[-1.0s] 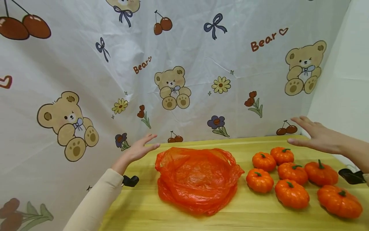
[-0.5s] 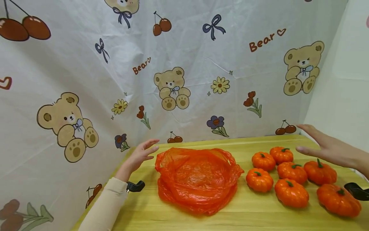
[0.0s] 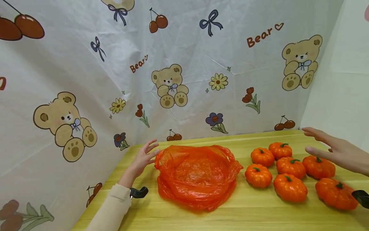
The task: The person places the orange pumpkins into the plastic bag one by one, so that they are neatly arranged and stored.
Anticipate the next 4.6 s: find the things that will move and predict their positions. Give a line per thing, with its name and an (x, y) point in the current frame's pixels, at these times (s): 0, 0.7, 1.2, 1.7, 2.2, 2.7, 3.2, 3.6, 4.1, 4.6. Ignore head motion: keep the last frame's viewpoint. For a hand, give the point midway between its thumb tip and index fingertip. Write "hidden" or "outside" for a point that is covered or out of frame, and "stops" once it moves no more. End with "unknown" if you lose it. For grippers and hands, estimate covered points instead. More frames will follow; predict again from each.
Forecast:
small orange pumpkin: (337, 194) (337, 194) (337, 194) (337, 194) (337, 194) (338, 189) (320, 169) (291, 152) (262, 140) (237, 135)
left hand: (160, 146) (166, 153) (168, 155) stops
right hand: (308, 138) (316, 153) (325, 168) (332, 182) (334, 185) (336, 181) (317, 161) (291, 146) (262, 137) (236, 133)

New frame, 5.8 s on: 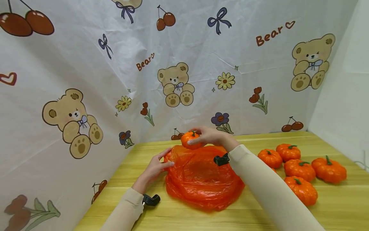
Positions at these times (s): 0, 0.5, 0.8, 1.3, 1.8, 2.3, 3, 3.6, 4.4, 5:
small orange pumpkin: (192, 141) (185, 151) (187, 155) stops
right hand: (190, 140) (183, 149) (186, 154) (188, 154) (190, 156) (191, 156) (196, 150) (206, 148) (236, 148) (262, 155)

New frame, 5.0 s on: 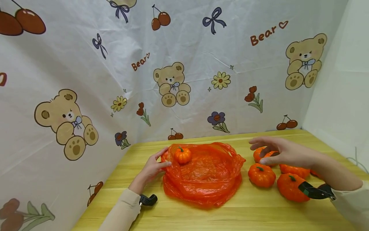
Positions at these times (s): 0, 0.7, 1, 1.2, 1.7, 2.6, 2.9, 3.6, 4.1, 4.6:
small orange pumpkin: (292, 187) (292, 187) (292, 187) (292, 187) (292, 187) (297, 193) (299, 194) (294, 181) (278, 164) (258, 156)
right hand: (258, 153) (285, 165) (288, 170) (289, 173) (291, 179) (292, 185) (297, 188) (295, 174) (279, 157) (260, 152)

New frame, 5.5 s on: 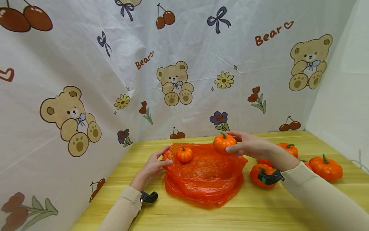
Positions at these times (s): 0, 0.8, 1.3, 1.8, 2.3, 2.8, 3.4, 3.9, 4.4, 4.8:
small orange pumpkin: (225, 144) (203, 143) (199, 146) (201, 148) (201, 151) stops
right hand: (227, 142) (204, 140) (201, 145) (203, 147) (204, 151) (204, 151) (204, 149) (210, 146) (216, 148) (223, 151)

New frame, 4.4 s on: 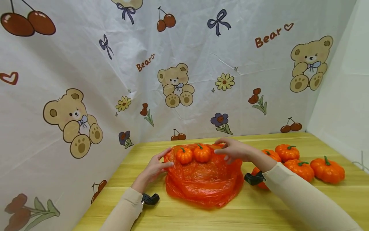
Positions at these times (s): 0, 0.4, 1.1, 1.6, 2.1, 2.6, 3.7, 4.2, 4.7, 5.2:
small orange pumpkin: (258, 179) (258, 179) (258, 179) (258, 179) (258, 179) (265, 179) (265, 171) (260, 163) (243, 155) (228, 151)
right hand: (217, 149) (224, 152) (252, 154) (262, 162) (263, 168) (263, 176) (263, 167) (258, 160) (242, 153) (226, 149)

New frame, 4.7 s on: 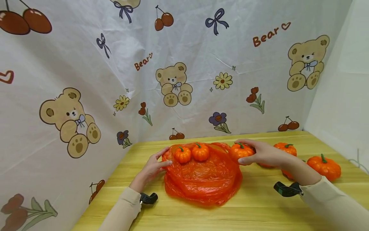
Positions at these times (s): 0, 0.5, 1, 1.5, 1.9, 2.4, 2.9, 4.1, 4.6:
small orange pumpkin: (242, 153) (226, 149) (216, 147) (211, 150) (214, 150) (216, 152) (217, 153) stops
right hand: (240, 152) (224, 148) (214, 146) (210, 149) (214, 151) (216, 150) (217, 153) (223, 151) (240, 146)

